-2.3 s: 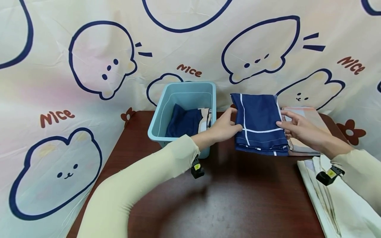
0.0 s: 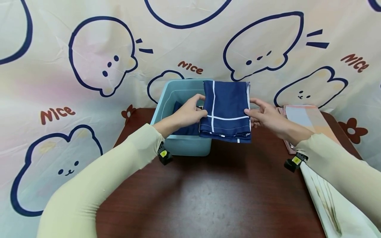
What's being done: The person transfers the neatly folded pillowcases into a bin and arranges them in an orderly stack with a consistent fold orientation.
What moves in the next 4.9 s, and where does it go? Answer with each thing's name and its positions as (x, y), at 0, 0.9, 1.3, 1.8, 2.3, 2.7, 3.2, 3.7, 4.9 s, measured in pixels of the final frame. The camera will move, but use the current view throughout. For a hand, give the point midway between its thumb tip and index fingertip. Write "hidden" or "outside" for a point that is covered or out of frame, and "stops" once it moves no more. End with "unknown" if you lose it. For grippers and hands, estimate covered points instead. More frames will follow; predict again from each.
navy pillowcase with white stripes: (226, 110) (212, 108) (206, 105) (200, 102) (195, 103) (192, 105) (190, 107) (190, 108) (195, 121)
left hand: (203, 105) (189, 103) (184, 100) (179, 97) (175, 97) (173, 99) (171, 102) (170, 105) (173, 107)
right hand: (240, 104) (224, 102) (218, 99) (211, 96) (205, 96) (202, 99) (199, 101) stops

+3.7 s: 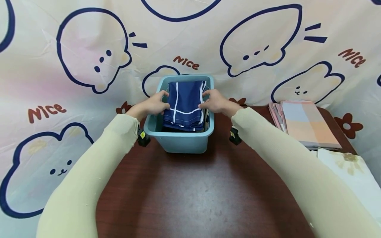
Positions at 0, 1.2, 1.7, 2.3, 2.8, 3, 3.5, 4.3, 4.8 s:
navy pillowcase with white stripes: (186, 105) (191, 118) stops
left hand: (166, 101) (169, 104) (170, 104) (172, 102) (183, 103) (187, 104) (194, 107) (209, 118) (217, 127)
right hand: (196, 100) (195, 99) (196, 99) (196, 99) (197, 100) (200, 101) (210, 105) (226, 115) (232, 121)

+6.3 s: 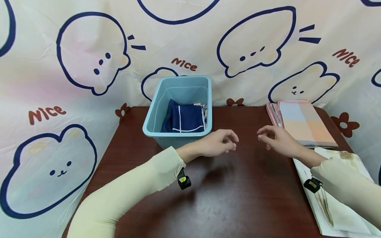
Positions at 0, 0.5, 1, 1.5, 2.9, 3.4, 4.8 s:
white floral pillowcase: (337, 201) (337, 201) (337, 201) (337, 201) (339, 194) (329, 193) (310, 191)
left hand: (233, 145) (234, 152) (236, 156) (239, 164) (243, 169) (243, 168) (259, 179)
right hand: (254, 135) (262, 142) (275, 148) (288, 154) (305, 169) (292, 169) (294, 156)

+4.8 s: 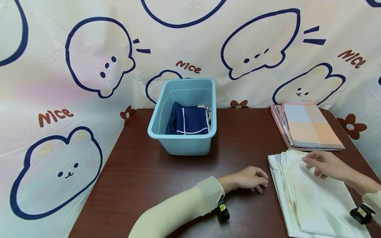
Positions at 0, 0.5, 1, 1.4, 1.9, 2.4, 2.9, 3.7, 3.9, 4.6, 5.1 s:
white floral pillowcase: (317, 194) (317, 194) (316, 194) (317, 194) (315, 195) (308, 194) (307, 194) (308, 194) (304, 192) (300, 188) (295, 183)
left hand: (264, 181) (268, 173) (274, 180) (279, 181) (280, 182) (276, 179) (273, 179) (274, 180) (272, 178) (267, 173) (262, 169)
right hand: (300, 159) (334, 160) (327, 173) (322, 179) (321, 179) (319, 181) (319, 182) (325, 187) (322, 182) (317, 177) (311, 170)

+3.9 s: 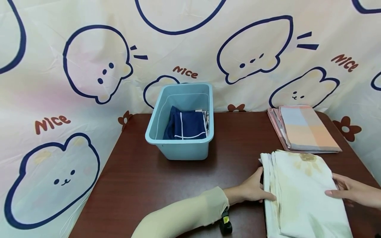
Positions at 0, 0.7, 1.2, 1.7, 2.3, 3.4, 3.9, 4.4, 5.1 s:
white floral pillowcase: (302, 196) (298, 192) (292, 187) (287, 183) (281, 178) (271, 167) (268, 159) (264, 153) (257, 146)
left hand: (270, 182) (265, 177) (260, 173) (256, 169) (250, 164) (240, 151) (237, 145) (234, 139) (226, 133)
right hand: (320, 185) (315, 180) (309, 173) (303, 168) (298, 163) (292, 154) (291, 143) (285, 138) (278, 129)

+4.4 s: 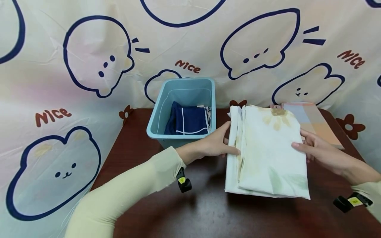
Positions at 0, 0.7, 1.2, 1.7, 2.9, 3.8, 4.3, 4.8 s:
white floral pillowcase: (267, 149) (260, 142) (251, 137) (243, 133) (221, 119) (205, 111) (198, 107) (191, 102)
left hand: (236, 135) (229, 128) (220, 123) (212, 119) (194, 107) (181, 97) (175, 93) (170, 89)
right hand: (287, 135) (281, 126) (271, 120) (263, 115) (240, 102) (223, 94) (214, 91) (208, 86)

